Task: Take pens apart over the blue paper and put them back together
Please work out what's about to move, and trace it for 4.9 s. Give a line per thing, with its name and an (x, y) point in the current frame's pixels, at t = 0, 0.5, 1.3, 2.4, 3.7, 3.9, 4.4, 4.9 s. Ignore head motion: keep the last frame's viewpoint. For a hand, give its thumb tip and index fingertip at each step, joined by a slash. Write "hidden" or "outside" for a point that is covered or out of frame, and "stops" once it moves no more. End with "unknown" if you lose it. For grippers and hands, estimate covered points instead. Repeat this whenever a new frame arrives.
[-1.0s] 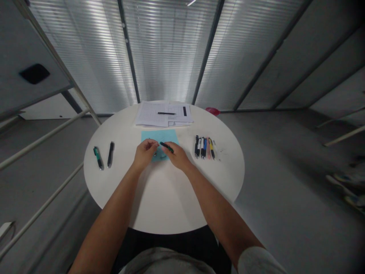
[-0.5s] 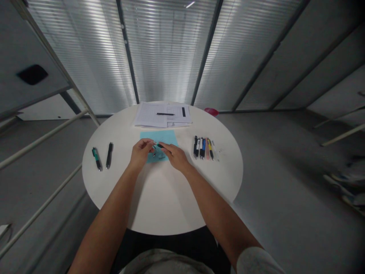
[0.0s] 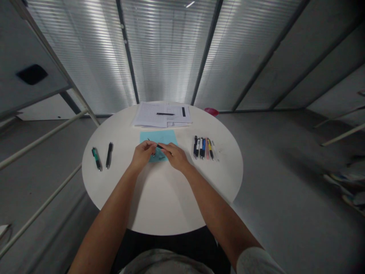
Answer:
left hand: (156, 145)/(155, 146) (156, 144)/(155, 144) (151, 147)/(151, 139) (158, 155)/(157, 140) (150, 152)/(155, 149) stops
right hand: (163, 150)/(158, 143) (162, 150)/(158, 145) (168, 145)/(166, 141) (166, 147)/(163, 143) (158, 158)/(156, 153) (159, 158)/(158, 152) (161, 155)/(160, 151) (162, 153)/(161, 151)

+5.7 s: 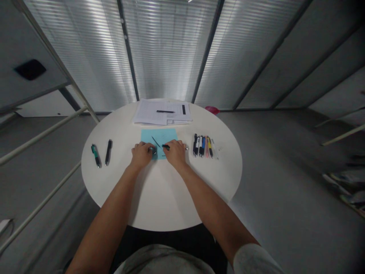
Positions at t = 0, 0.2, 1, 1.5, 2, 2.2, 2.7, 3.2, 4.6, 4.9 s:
thin ink refill: (157, 142) (157, 142) (155, 140) (144, 139) (143, 138) (144, 138) (147, 140) hidden hidden hidden
left hand: (149, 150)/(154, 147) (149, 150)/(153, 147) (152, 146)/(154, 144) (149, 137)/(152, 140) (148, 137)/(150, 139) (148, 137)/(150, 139) (152, 139)/(154, 141) (158, 149)/(159, 145) (160, 150)/(161, 150) (155, 142)/(156, 142)
right hand: (163, 148)/(164, 147) (163, 150)/(163, 149) (166, 145)/(165, 145) (160, 147)/(161, 143) (162, 145)/(158, 140) (162, 146)/(157, 140) (160, 146)/(157, 142) (166, 141)/(164, 141) (168, 140)/(166, 139) (164, 142)/(163, 141)

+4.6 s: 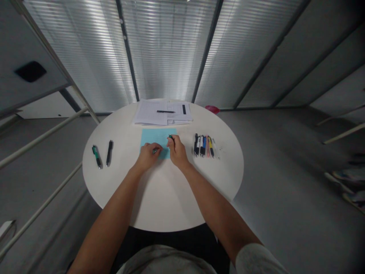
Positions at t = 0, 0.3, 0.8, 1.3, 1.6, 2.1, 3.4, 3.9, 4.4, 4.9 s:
small silver pen tip: (156, 154) (156, 154) (156, 154) (156, 154) hidden hidden hidden (154, 149) (153, 142) (155, 142)
left hand: (162, 150)/(163, 150) (157, 142)/(158, 142) (157, 142)/(157, 140) (157, 143)/(158, 141) (159, 143)/(159, 143) (160, 145)/(158, 142) (158, 148)/(157, 144) (158, 150)/(157, 149) (156, 143)/(154, 142) (156, 143)/(156, 141)
right hand: (170, 140)/(168, 139) (166, 142)/(165, 141) (163, 145)/(163, 143) (163, 145)/(163, 144) (162, 147)/(162, 144) (162, 147)/(161, 144) stops

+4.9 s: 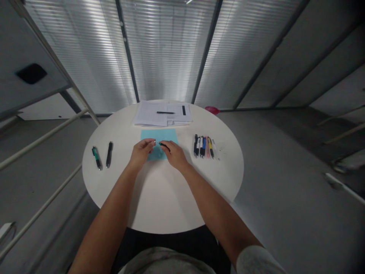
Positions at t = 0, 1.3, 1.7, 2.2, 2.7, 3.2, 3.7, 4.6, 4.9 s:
right hand: (162, 147)/(159, 143) (162, 149)/(160, 145) (161, 148)/(161, 148) (161, 148)/(161, 148) (161, 148)/(162, 148) (161, 150)/(162, 146) (162, 147)/(158, 145) (159, 149)/(162, 149) (161, 147)/(163, 152)

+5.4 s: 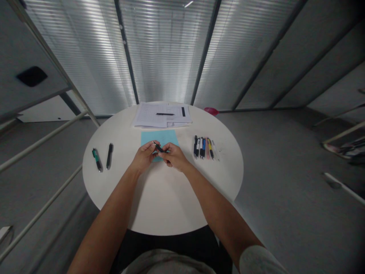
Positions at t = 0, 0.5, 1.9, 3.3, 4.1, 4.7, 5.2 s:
green and black pen: (163, 151) (162, 150) (161, 149) (159, 145) (172, 141) (180, 145) (184, 146)
left hand: (156, 145)/(159, 146) (155, 144)/(158, 144) (154, 143)/(155, 142) (149, 141)/(150, 139) (159, 146)/(159, 143) (152, 153)/(154, 148) (152, 153)/(154, 148)
right hand: (159, 154)/(164, 151) (159, 153)/(162, 150) (163, 148)/(163, 153) (164, 148)/(165, 147) (189, 133)/(177, 138) (196, 134)/(189, 142) (192, 131)/(189, 139)

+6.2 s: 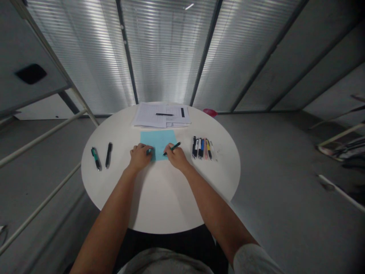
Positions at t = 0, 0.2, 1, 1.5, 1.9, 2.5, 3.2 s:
green and black pen: (172, 148) (171, 149) (175, 146) (175, 150) (173, 145) (188, 139) (194, 142)
right hand: (166, 147)/(165, 153) (166, 148)/(164, 153) (170, 145)/(174, 136) (172, 143)/(173, 136) (170, 148)/(169, 138) (184, 147)/(182, 137) (193, 146)/(191, 142)

